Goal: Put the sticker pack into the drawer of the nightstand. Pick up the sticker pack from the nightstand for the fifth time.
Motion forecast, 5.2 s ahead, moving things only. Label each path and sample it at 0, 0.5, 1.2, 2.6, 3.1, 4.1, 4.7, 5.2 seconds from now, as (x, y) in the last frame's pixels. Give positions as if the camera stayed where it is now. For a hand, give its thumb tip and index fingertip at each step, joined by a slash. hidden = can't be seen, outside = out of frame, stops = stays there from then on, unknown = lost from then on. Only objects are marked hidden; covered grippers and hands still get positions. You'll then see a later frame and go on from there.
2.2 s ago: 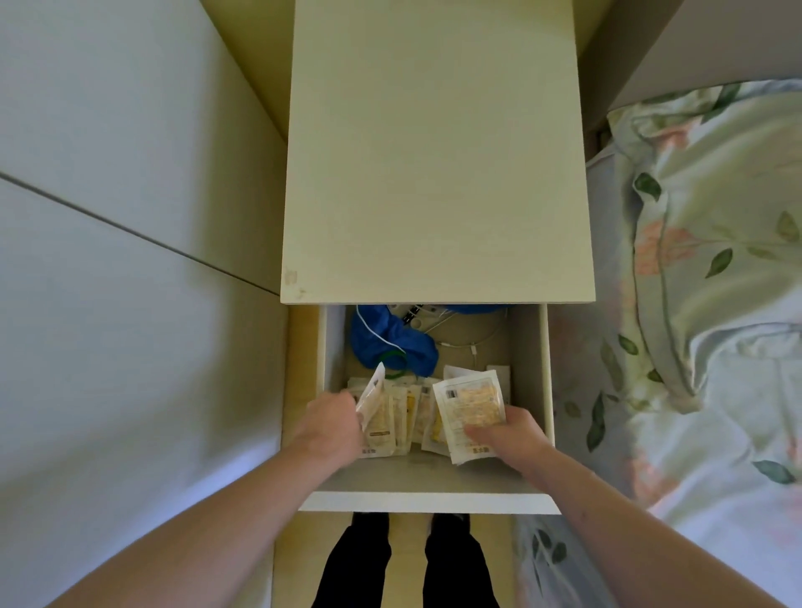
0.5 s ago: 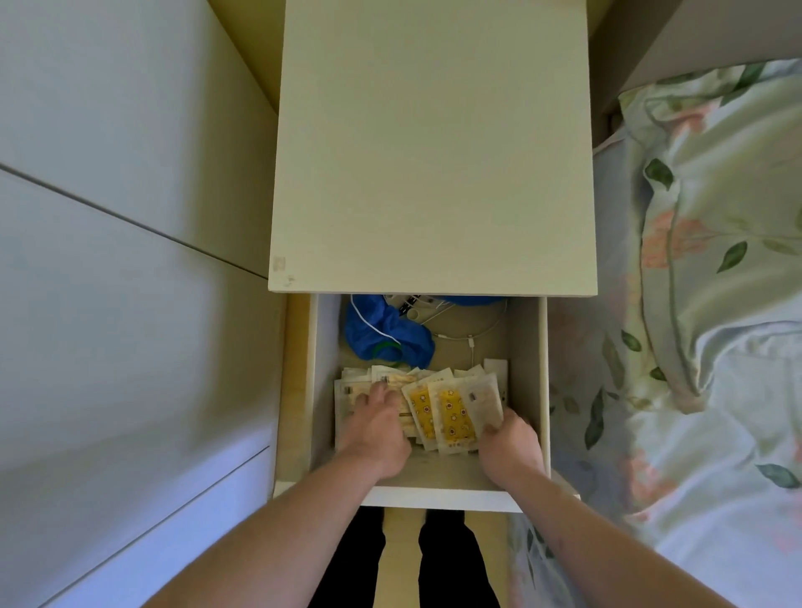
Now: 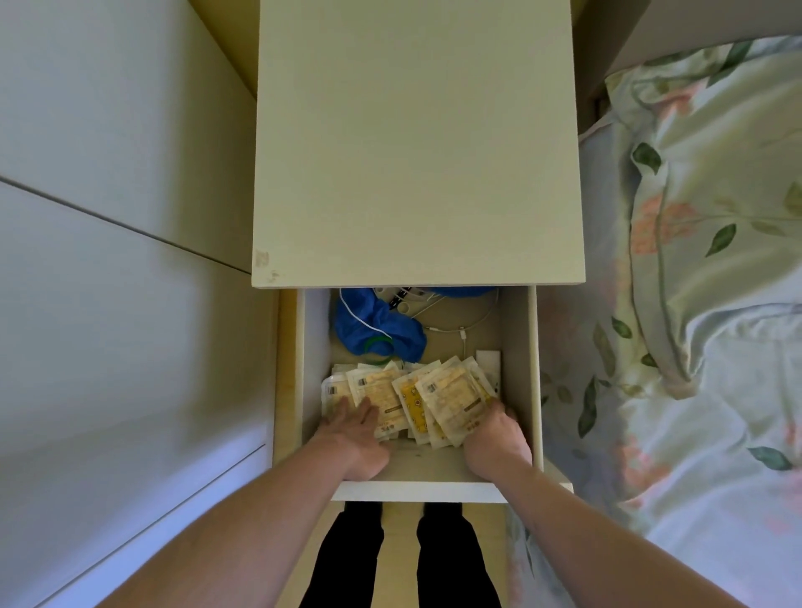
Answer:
sticker packs in white wrappers: (456, 399) (457, 397) (502, 490) hidden hidden hidden hidden hidden
left hand: (387, 439)/(377, 400) (384, 449)/(353, 418) (380, 591)/(395, 507) unknown
right hand: (480, 434)/(486, 408) (462, 448)/(451, 399) outside/(568, 551) unknown

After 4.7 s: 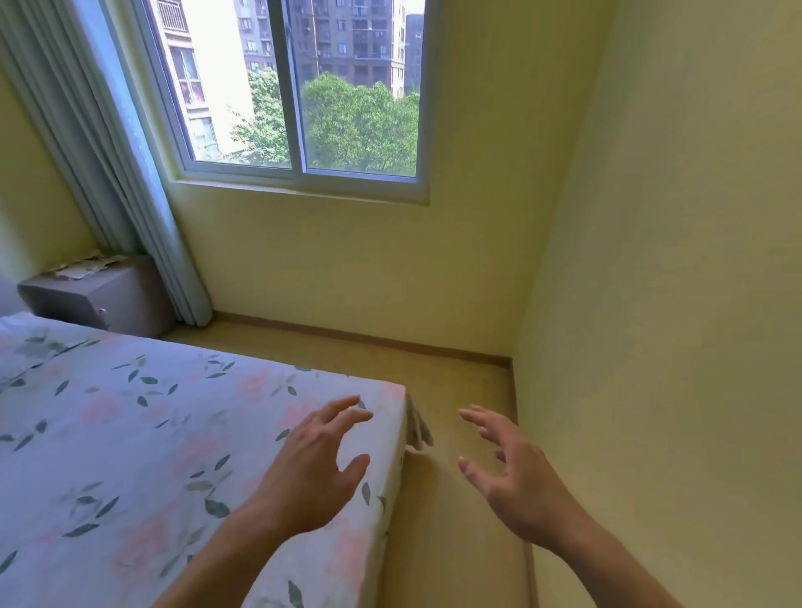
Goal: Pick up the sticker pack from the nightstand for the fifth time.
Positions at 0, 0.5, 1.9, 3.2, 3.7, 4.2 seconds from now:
left hand: (368, 455)/(371, 411) (397, 321)/(390, 301) (353, 216)/(342, 211) (172, 187)/(163, 183) (97, 207)/(86, 204) (72, 208)/(66, 208)
right hand: (456, 463)/(455, 410) (466, 303)/(460, 278) (374, 198)/(362, 190) (195, 181)/(182, 174) (126, 191)/(113, 186) (106, 198)/(98, 197)

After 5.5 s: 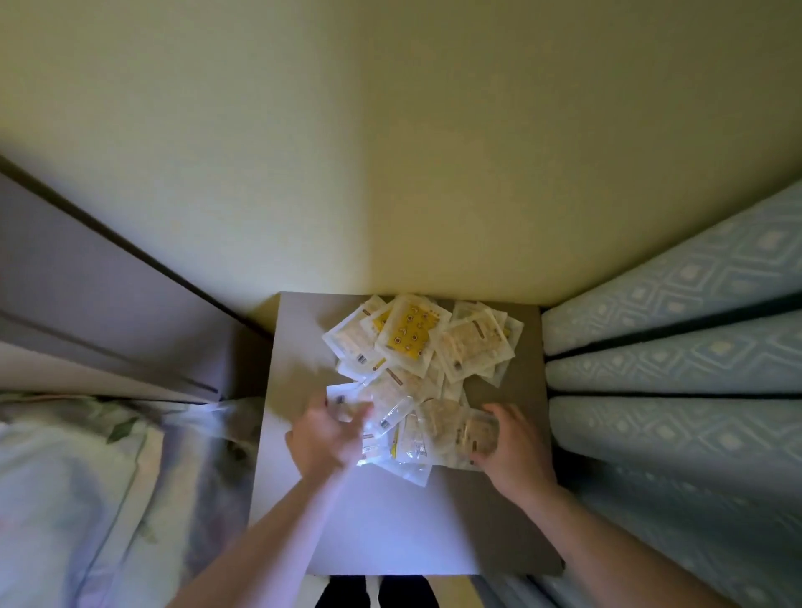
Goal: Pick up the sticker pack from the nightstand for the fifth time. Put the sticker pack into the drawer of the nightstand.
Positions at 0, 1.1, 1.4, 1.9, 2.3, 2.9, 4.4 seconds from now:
bunch of white sticker packs: (470, 435) (458, 430) (452, 436) (461, 474) (451, 475) (444, 538) hidden
bunch of glossy sticker packs: (380, 411) (368, 471) (370, 461) (380, 456) (380, 453) (315, 540) hidden
left hand: (372, 401)/(344, 411) (345, 449)/(341, 451) (345, 432)/(342, 438) (358, 432)/(339, 453) (364, 414)/(356, 409) (279, 531)/(274, 526) unknown
right hand: (467, 453)/(479, 410) (457, 425)/(467, 428) (444, 430)/(460, 430) (457, 471)/(460, 472) (447, 471)/(453, 470) (447, 548)/(454, 541) unknown

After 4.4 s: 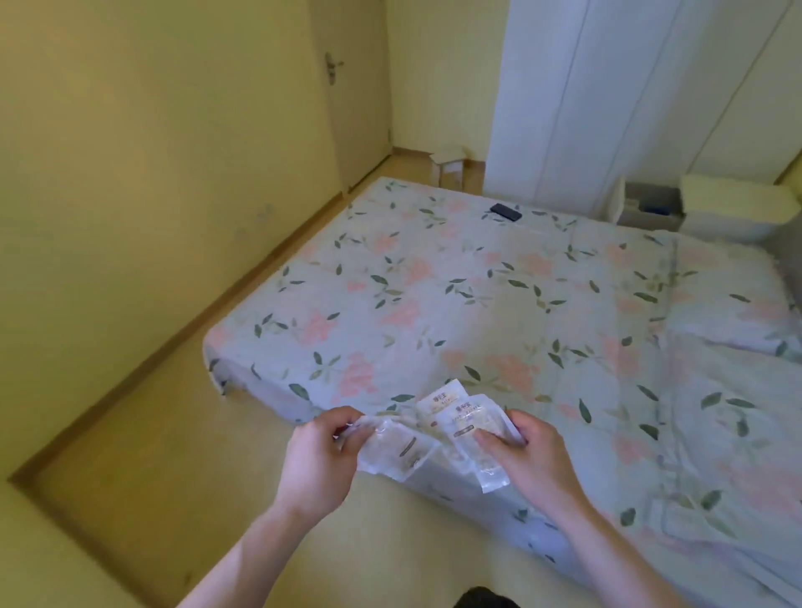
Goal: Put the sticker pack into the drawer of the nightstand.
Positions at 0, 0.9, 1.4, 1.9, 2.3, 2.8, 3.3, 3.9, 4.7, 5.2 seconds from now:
bunch of white sticker packs: (474, 432) (182, 259) (113, 227) (110, 178) (131, 148) (171, 125) (241, 112) (307, 74) (381, 59) (411, 50)
bunch of glossy sticker packs: (393, 448) (101, 291) (25, 247) (52, 181) (82, 148) (146, 123) (213, 94) (277, 68) (363, 45) (395, 44)
left hand: (358, 424)/(350, 443) (69, 295)/(64, 299) outside (33, 179)/(35, 181) (70, 145)/(73, 146) (141, 120)/(139, 121) (210, 92)/(209, 91) (273, 65)/(272, 65) (363, 42)/(360, 41) (396, 40)/(393, 41)
right hand: (476, 436)/(482, 440) (182, 252)/(202, 262) (113, 225)/(126, 230) (110, 177)/(114, 179) (132, 147)/(135, 148) (171, 123)/(176, 125) (242, 111)/(244, 114) (308, 72)/(309, 75) (381, 57)/(383, 60) (411, 47)/(412, 51)

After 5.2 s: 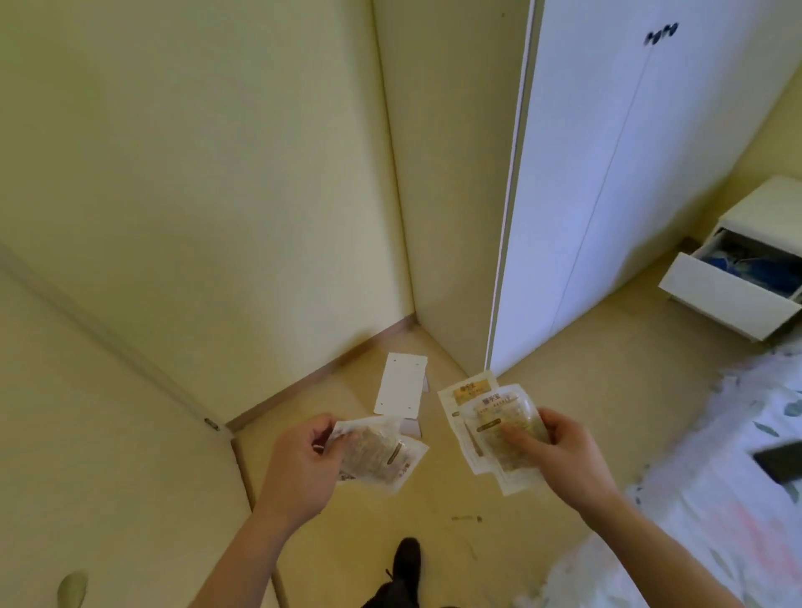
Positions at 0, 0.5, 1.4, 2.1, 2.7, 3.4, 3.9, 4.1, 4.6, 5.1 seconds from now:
bunch of white sticker packs: (496, 430) (553, 359) (745, 218) outside outside (792, 233) (762, 275) (759, 274) (758, 272) (739, 274)
bunch of glossy sticker packs: (377, 453) (462, 335) (652, 212) (755, 183) (773, 171) (746, 205) (742, 226) (746, 225) (740, 229) (734, 228)
left hand: (353, 428)/(355, 446) (458, 312)/(448, 319) (642, 200)/(635, 202) (748, 173)/(743, 174) (767, 162)/(762, 164) (740, 202)/(740, 200) (734, 223)/(734, 220) (736, 222)/(739, 218) (730, 225)/(731, 223) (723, 224)/(725, 222)
right hand: (505, 427)/(506, 428) (566, 368)/(569, 368) (749, 230)/(749, 235) outside outside (794, 241)/(794, 246) (767, 281)/(765, 289) (770, 284)/(765, 290) (759, 284)/(755, 284) (728, 279)/(741, 284)

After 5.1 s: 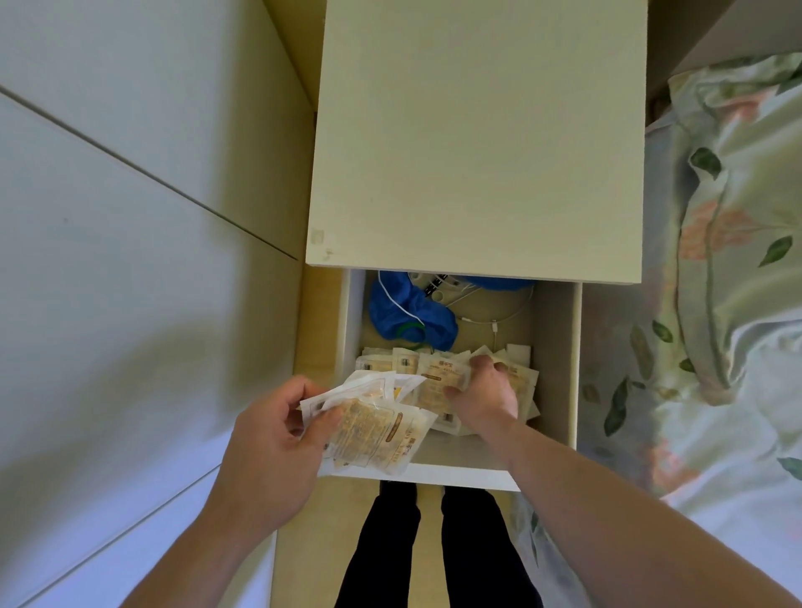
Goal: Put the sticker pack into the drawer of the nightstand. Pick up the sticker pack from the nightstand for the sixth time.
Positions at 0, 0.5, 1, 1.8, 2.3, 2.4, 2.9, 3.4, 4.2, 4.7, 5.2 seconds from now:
bunch of white sticker packs: (461, 390) (465, 395) (488, 396) (487, 386) (487, 386) (487, 386) (487, 386) (487, 386) (487, 386) (487, 386) hidden
bunch of glossy sticker packs: (375, 422) (376, 420) (410, 406) (357, 405) (332, 418) (337, 412) (338, 395) (336, 398) (389, 388) (452, 396) hidden
yellow sticker pack: hidden hidden hidden (420, 367) (377, 369) (377, 369) hidden hidden hidden hidden hidden
beige sticker pack: hidden hidden hidden hidden hidden hidden (399, 389) (381, 374) hidden hidden hidden
left hand: (337, 408)/(337, 418) (342, 402)/(344, 413) (380, 383)/(380, 394) (329, 395)/(332, 399) (301, 404)/(302, 411) (306, 397)/(308, 403) (340, 383)/(331, 391) (316, 386)/(327, 388) (368, 387)/(368, 367) (439, 419)/(467, 397) unknown
right hand: (447, 387)/(472, 358) (490, 362)/(483, 356) (504, 408)/(505, 367) (436, 372)/(438, 375) (403, 404)/(397, 396) (416, 399)/(407, 392) (419, 385)/(417, 381) (397, 407)/(398, 396) (476, 417)/(462, 413) (593, 456)/(573, 434) unknown

